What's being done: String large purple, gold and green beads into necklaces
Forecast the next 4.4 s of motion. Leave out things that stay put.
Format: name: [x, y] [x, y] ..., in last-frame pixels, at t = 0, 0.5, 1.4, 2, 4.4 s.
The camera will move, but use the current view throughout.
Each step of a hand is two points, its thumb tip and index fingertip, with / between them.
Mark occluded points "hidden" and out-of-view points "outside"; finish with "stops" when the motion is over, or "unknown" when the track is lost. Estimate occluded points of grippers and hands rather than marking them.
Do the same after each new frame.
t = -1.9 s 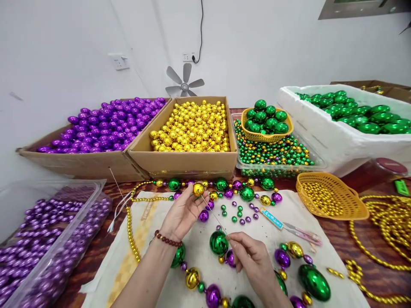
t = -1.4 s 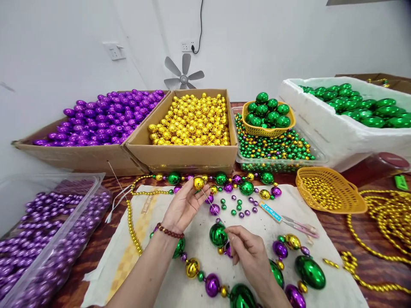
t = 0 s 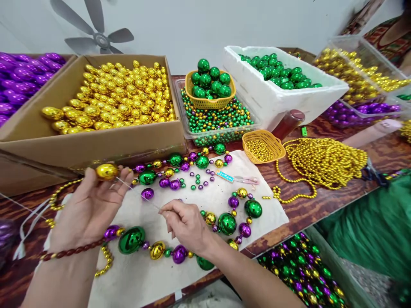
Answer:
large gold bead: [107, 172] [88, 214] [68, 211] [65, 209] [45, 200]
long beading needle: [138, 193] [72, 184] [108, 223] [114, 219] outside
left hand: [89, 171]/[104, 167] [80, 214]/[87, 209] [58, 214]/[64, 207] [55, 212]/[61, 205] [43, 217]/[39, 210]
right hand: [167, 214]/[159, 217] [120, 201]/[115, 205] [133, 229]/[129, 237] [136, 227]/[133, 235] [70, 209]/[64, 212]

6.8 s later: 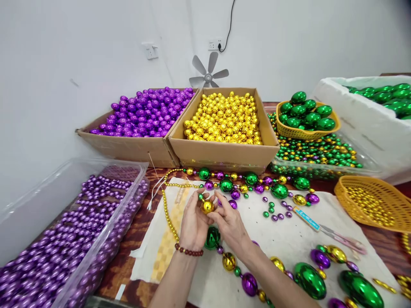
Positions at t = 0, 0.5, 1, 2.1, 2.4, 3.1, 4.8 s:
large gold bead: [207, 206] [214, 206] hidden [219, 217] [215, 215] hidden hidden
long beading needle: [206, 201] [228, 174] [243, 160] [325, 186] hidden hidden hidden
small green bead: [201, 197] [224, 187] hidden [226, 219] [212, 206] hidden hidden
purple, gold and green bead necklace: [249, 284] [251, 284] [253, 283] [259, 282] [253, 282] hidden hidden
cardboard box of gold beads: [224, 127] [224, 127] [224, 127] [224, 127] [224, 127] [218, 122] [217, 121]
left hand: [201, 192]/[205, 190] [224, 191]/[225, 195] [226, 199]/[227, 206] [220, 198]/[219, 197] [216, 198]/[214, 197] [198, 133]/[195, 142] [197, 157]/[193, 156]
right hand: [213, 213]/[214, 192] [228, 175]/[225, 179] [236, 175]/[233, 180] [321, 196]/[313, 199] [306, 232]/[305, 237] unknown

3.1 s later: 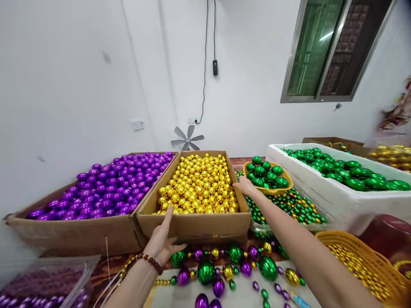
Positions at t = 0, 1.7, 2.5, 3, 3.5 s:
left hand: [175, 210]/[173, 216] [172, 238]/[169, 236] [175, 235]/[172, 229] [178, 222]/[176, 221] [178, 212]/[177, 216]

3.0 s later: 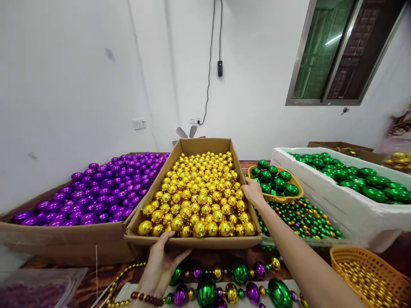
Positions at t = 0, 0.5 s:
left hand: [177, 232]/[174, 230] [178, 220]/[175, 224]

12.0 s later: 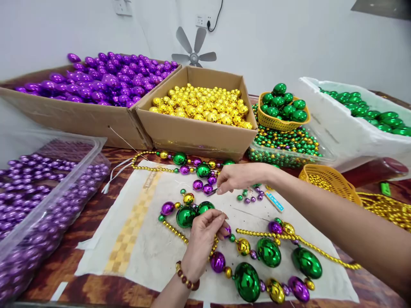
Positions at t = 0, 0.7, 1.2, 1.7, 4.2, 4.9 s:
purple, gold and green bead necklace: [218, 262] [218, 262] [227, 260] [237, 263] hidden [231, 268]
pink-handled scissors: [217, 190] [219, 183] [302, 204] [308, 214] stops
long strand of small gold beads: [389, 212] [389, 212] [389, 212] [389, 212] outside outside
left hand: [226, 215]/[227, 220] [226, 216]/[228, 220] [243, 203]/[243, 208] [259, 203]/[257, 208] unknown
right hand: [217, 193]/[224, 195] [219, 185]/[223, 188] [306, 207]/[302, 203] [260, 196]/[256, 199] unknown

